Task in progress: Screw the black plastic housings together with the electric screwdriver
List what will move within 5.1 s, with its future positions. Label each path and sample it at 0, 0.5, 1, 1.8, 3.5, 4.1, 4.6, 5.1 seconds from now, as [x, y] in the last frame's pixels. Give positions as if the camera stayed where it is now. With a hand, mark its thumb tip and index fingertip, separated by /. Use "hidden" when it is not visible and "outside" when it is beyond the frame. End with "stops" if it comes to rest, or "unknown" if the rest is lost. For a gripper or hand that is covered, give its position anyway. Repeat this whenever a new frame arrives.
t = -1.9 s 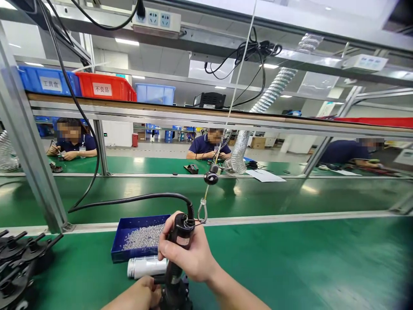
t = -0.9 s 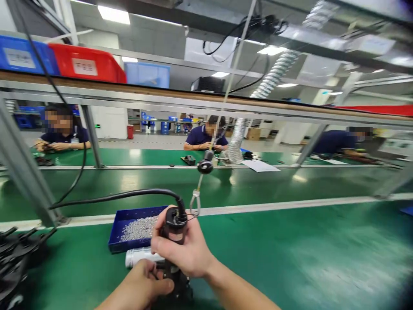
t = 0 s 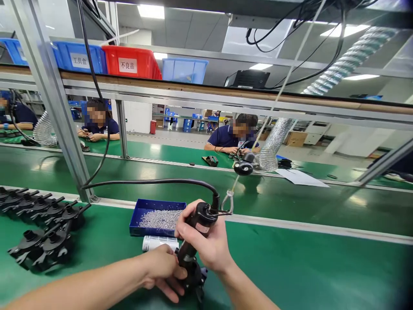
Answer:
black electric screwdriver: [195, 234] [204, 240] [193, 235] [194, 233] [192, 233] [201, 240] [190, 237] [196, 244]
left hand: [218, 275]/[206, 264] [218, 274]/[203, 259] [219, 276]/[204, 261] [217, 283]/[209, 270] [216, 272]/[207, 259] [217, 305]/[210, 231] [221, 306]/[224, 256] unknown
right hand: [204, 221]/[210, 215] [217, 251]/[211, 228] [233, 231]/[206, 208] [204, 225]/[206, 210] [199, 221]/[202, 208] [211, 232]/[213, 225] [191, 234]/[195, 226] [193, 232]/[203, 238]

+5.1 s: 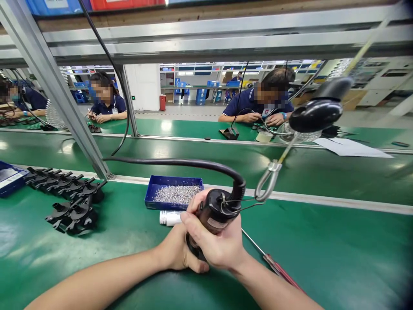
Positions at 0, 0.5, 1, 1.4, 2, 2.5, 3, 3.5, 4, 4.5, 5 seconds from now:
black electric screwdriver: [210, 220] [209, 218] [210, 219] [243, 207] [231, 197] [218, 200] [219, 204] [222, 216] [223, 219] [221, 218] [218, 203]
black plastic housing: [201, 250] [198, 250] [198, 250] [195, 239] [197, 234] [194, 236] [195, 239] [193, 240] [193, 239] [200, 252] [205, 252]
right hand: [206, 208]/[217, 214] [205, 208]/[216, 206] [207, 206]/[216, 204] [248, 190]/[257, 187] [223, 194]/[233, 194] [219, 193]/[226, 186] [224, 190]/[230, 190] [232, 215]/[236, 207] [222, 219]/[230, 216] [225, 206]/[231, 202] [215, 196]/[221, 193]

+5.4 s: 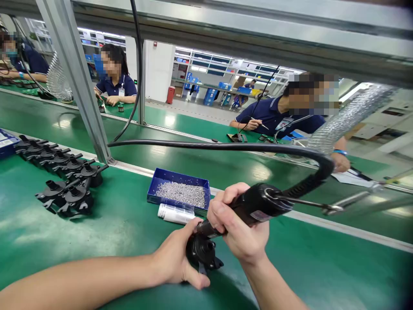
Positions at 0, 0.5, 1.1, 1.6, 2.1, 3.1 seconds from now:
black electric screwdriver: [244, 211] [246, 215] [235, 213] [235, 231] [226, 226] [284, 202]
black plastic housing: [203, 253] [203, 256] [202, 256] [199, 250] [197, 248] [198, 241]
left hand: [235, 288]/[234, 231] [234, 290]/[235, 227] [232, 291]/[233, 228] [231, 277]/[234, 219] [231, 285]/[231, 216] [229, 257]/[215, 213]
right hand: [238, 198]/[249, 202] [243, 201]/[255, 202] [242, 194]/[253, 194] [241, 218]/[247, 211] [235, 205]/[243, 206] [285, 180]/[294, 177]

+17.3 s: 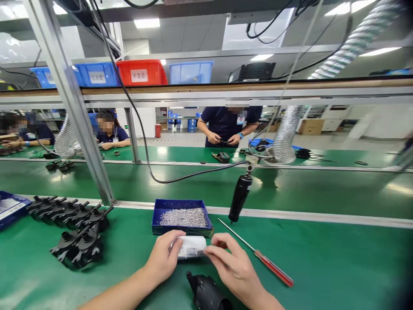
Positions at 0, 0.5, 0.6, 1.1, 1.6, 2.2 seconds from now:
black plastic housing: [209, 294] [201, 284] [199, 282] [192, 273] [199, 273] [197, 271]
small grey label sticker: [196, 252] [198, 264] [199, 267] [202, 281] [199, 278] [198, 278]

